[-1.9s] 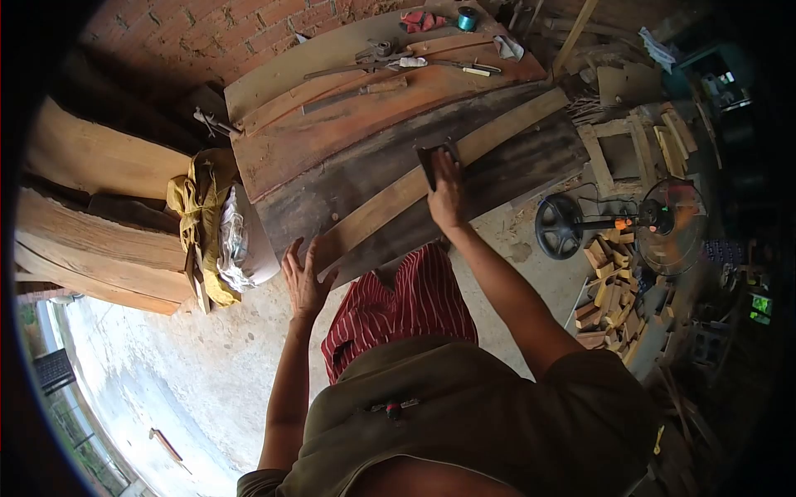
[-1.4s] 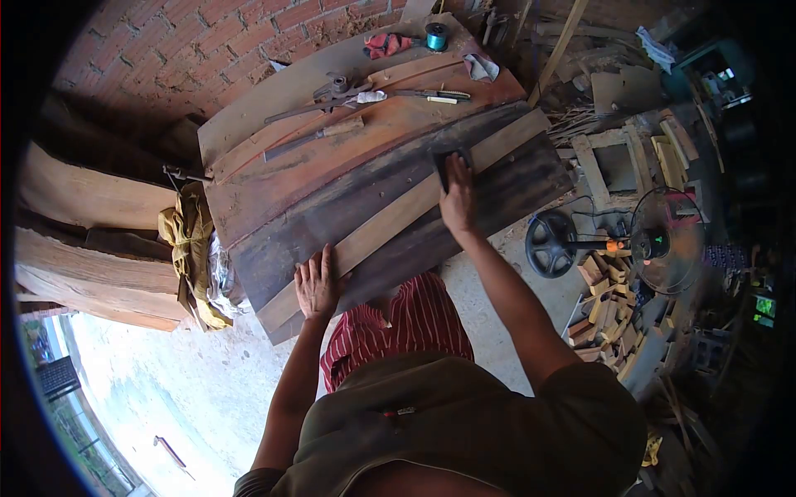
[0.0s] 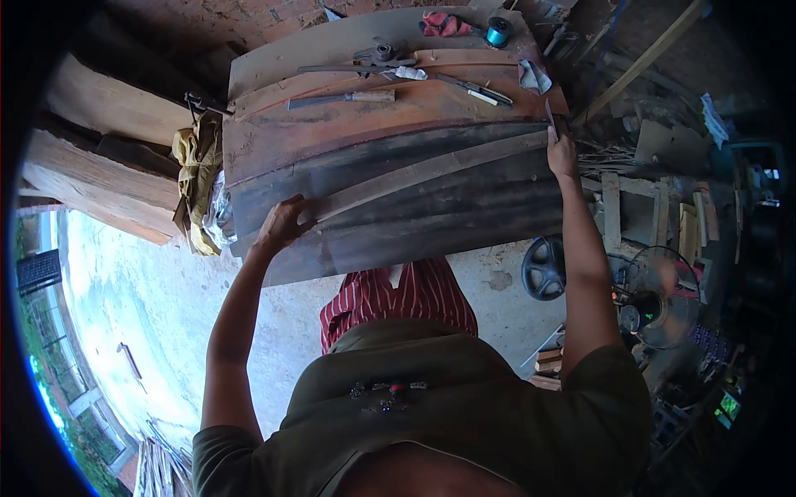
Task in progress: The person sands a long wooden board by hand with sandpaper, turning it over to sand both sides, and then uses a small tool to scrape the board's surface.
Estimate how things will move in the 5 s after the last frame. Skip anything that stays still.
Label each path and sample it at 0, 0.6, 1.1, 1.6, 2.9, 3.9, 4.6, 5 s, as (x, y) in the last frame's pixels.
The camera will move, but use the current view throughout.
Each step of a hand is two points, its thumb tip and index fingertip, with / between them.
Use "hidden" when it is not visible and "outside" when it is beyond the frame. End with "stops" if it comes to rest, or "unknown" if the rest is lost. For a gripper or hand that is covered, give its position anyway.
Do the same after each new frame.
long narrow wooden board: (404, 178) (413, 177) (420, 175) (417, 175) (329, 207) (308, 215) (342, 200) (355, 194)
dark sandpaper sheet: (551, 123) (538, 138) (574, 130) (579, 128) (314, 224) (258, 249) (237, 257) (428, 175)
left hand: (313, 227)/(316, 201) (324, 224)/(324, 202) (346, 209)/(332, 196) (346, 208)/(332, 196) (244, 262)/(227, 248) (235, 273)/(231, 247) (232, 268)/(233, 246) (256, 258)/(240, 230)
right hand: (550, 127)/(555, 112) (531, 150)/(540, 127) (563, 139)/(573, 123) (575, 141)/(580, 132) (333, 214)/(303, 223) (269, 241)/(248, 245) (252, 254)/(233, 250) (415, 198)/(410, 166)

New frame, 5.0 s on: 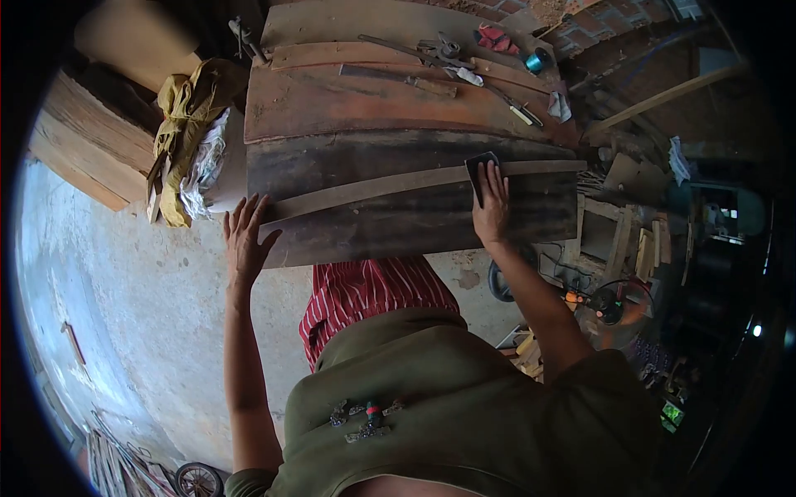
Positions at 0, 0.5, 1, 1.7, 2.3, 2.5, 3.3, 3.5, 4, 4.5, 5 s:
long narrow wooden board: (417, 180) (447, 177) (482, 198) (486, 186) (481, 192) (479, 192) (471, 192) (461, 192) (402, 193) (400, 197) (407, 196)
dark sandpaper sheet: (483, 175) (535, 159) (548, 185) (476, 198) (559, 184) (579, 188) (543, 195) (539, 191) (485, 194) (422, 205) (302, 229)
left hand: (275, 234)/(266, 197) (354, 211)/(353, 175) (377, 198)/(361, 193) (396, 214)/(402, 175) (393, 216)/(401, 179) (394, 213)/(401, 176) (394, 212)/(401, 175) (400, 210)/(404, 176) (253, 232)/(235, 181) (250, 230)/(244, 194) (253, 233)/(246, 192)
right hand: (463, 194)/(469, 163) (526, 166)/(538, 152) (544, 189)/(551, 178) (476, 214)/(477, 188) (550, 189)/(560, 172) (570, 189)/(581, 181) (533, 206)/(546, 185) (529, 198)/(544, 182) (468, 203)/(484, 184) (408, 221)/(421, 191) (305, 251)/(290, 219)

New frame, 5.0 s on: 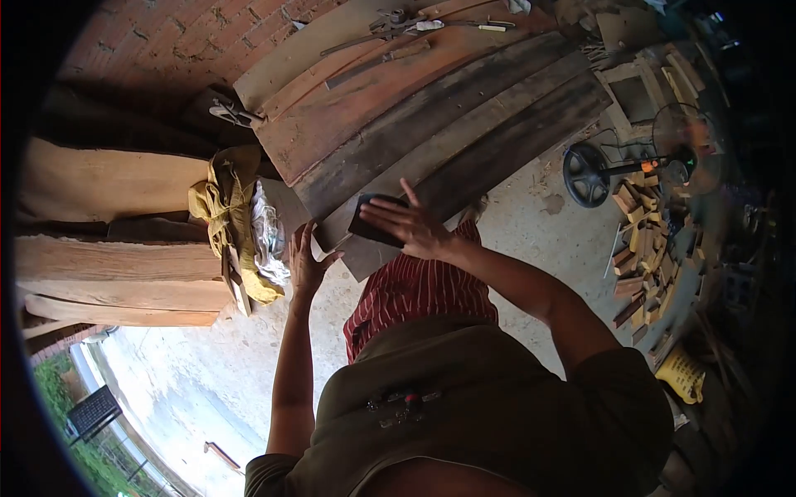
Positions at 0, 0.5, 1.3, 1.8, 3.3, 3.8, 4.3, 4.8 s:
long narrow wooden board: (448, 142) (462, 146) (477, 128) (454, 148) (464, 138) (480, 126) (507, 101) (522, 88)
dark sandpaper sheet: (378, 219) (507, 181) (442, 162) (455, 156) (495, 124) (510, 101) (532, 83) (553, 63)
left hand: (339, 251)/(314, 219) (347, 259)/(339, 240) (352, 264)/(341, 247) (354, 265)/(338, 254) (355, 263)/(329, 237) (449, 175)/(441, 136) (470, 147)/(463, 117) (470, 146)/(465, 119)
right hand: (392, 237)/(363, 215) (499, 191)/(506, 167) (444, 186)/(434, 153) (449, 184)/(448, 146) (481, 134)/(486, 112) (498, 109)/(504, 90) (520, 99)/(526, 70) (550, 65)/(553, 52)

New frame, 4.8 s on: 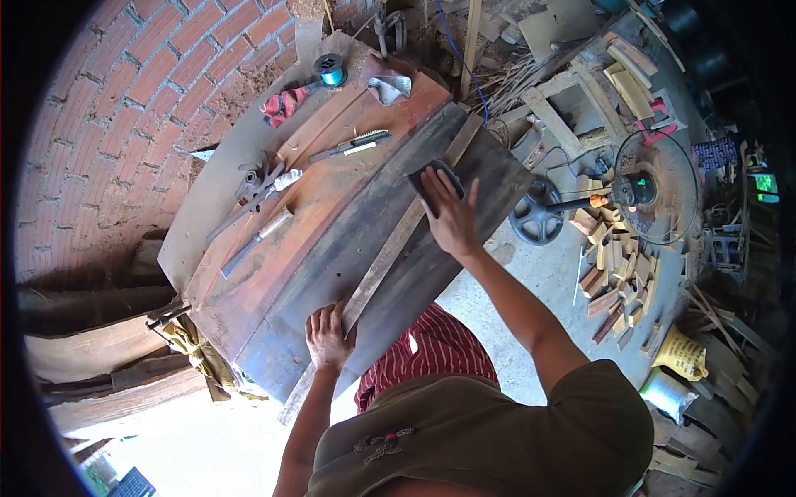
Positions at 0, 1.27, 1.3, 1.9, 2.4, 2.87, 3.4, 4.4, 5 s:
long narrow wooden board: (396, 242) (357, 302) (356, 303) (329, 352) (326, 359) (350, 335) (363, 333) (345, 362) (343, 365)
dark sandpaper sheet: (434, 185) (412, 218) (407, 227) (322, 370) (303, 405) (373, 322) (393, 327) (327, 406) (307, 414)
left hand: (353, 325)/(340, 302) (352, 327)/(337, 310) (352, 328)/(337, 311) (304, 430)/(289, 433) (292, 438)/(289, 429) (287, 416)/(288, 413) (301, 425)/(301, 423) stops
right hand: (430, 192)/(433, 167) (410, 230)/(400, 205) (404, 243)/(391, 220) (338, 374)/(304, 371) (317, 397)/(289, 408) (386, 327)/(354, 324) (414, 322)/(377, 335) (340, 395)/(319, 412) (324, 410)/(298, 418)

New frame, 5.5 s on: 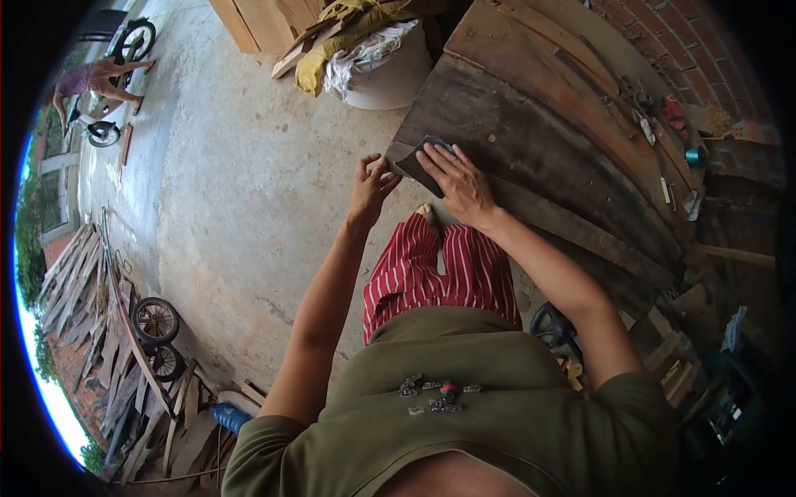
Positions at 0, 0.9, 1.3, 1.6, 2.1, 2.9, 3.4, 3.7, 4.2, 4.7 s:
long narrow wooden board: (535, 211) (531, 208) (532, 209) (529, 209) (528, 204) (528, 206) (521, 208) (520, 204) (542, 214) (558, 221)
dark sandpaper sheet: (427, 164) (442, 179) (448, 168) (394, 142) (384, 152) (446, 179) (487, 218) (408, 189) (417, 178) (551, 219)
left hand: (382, 159)/(380, 156) (378, 159)/(382, 157) (386, 163)/(381, 157) (386, 160)/(383, 155) (384, 158)/(375, 155) (379, 157)/(386, 151) (380, 159)/(386, 151) (382, 158)/(385, 152) (384, 156)/(389, 150) (383, 153)/(372, 137)
right hand: (446, 182)/(421, 151) (460, 198)/(434, 170) (453, 184)/(441, 158) (402, 151)/(401, 140) (402, 163)/(386, 140) (462, 199)/(433, 174) (503, 225)/(473, 209) (435, 198)/(408, 182) (439, 191)/(417, 167) (541, 240)/(558, 207)

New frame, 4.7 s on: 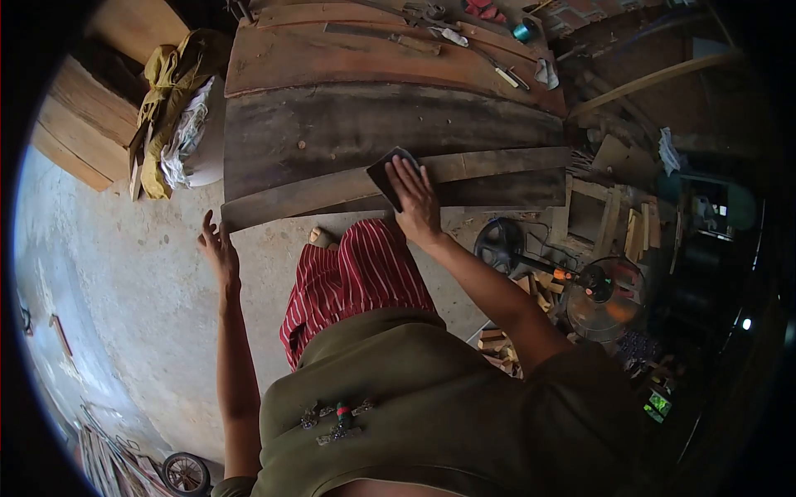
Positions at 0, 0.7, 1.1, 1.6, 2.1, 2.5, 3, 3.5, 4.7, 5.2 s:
long narrow wooden board: (404, 174) (462, 169) (476, 168) (477, 169) (467, 179) (479, 179) (435, 179) (440, 179) (391, 181) (402, 181)
dark sandpaper sheet: (394, 178) (512, 157) (505, 163) (569, 163) (576, 179) (537, 179) (539, 185) (465, 182) (278, 213) (249, 215)
left hand: (223, 220)/(210, 213) (311, 211)/(312, 174) (318, 214)/(319, 179) (318, 205)/(321, 169) (325, 201)/(327, 175) (325, 200)/(326, 174) (334, 200)/(322, 173) (217, 202)/(212, 196) (188, 216)/(215, 196) (183, 216)/(214, 196)
right hand: (400, 201)/(392, 163) (500, 165)/(512, 148) (498, 185)/(510, 157) (562, 165)/(571, 156) (573, 179)/(578, 171) (526, 192)/(541, 170) (530, 194)/(537, 173) (470, 200)/(469, 164) (295, 214)/(265, 210) (263, 220)/(237, 210)

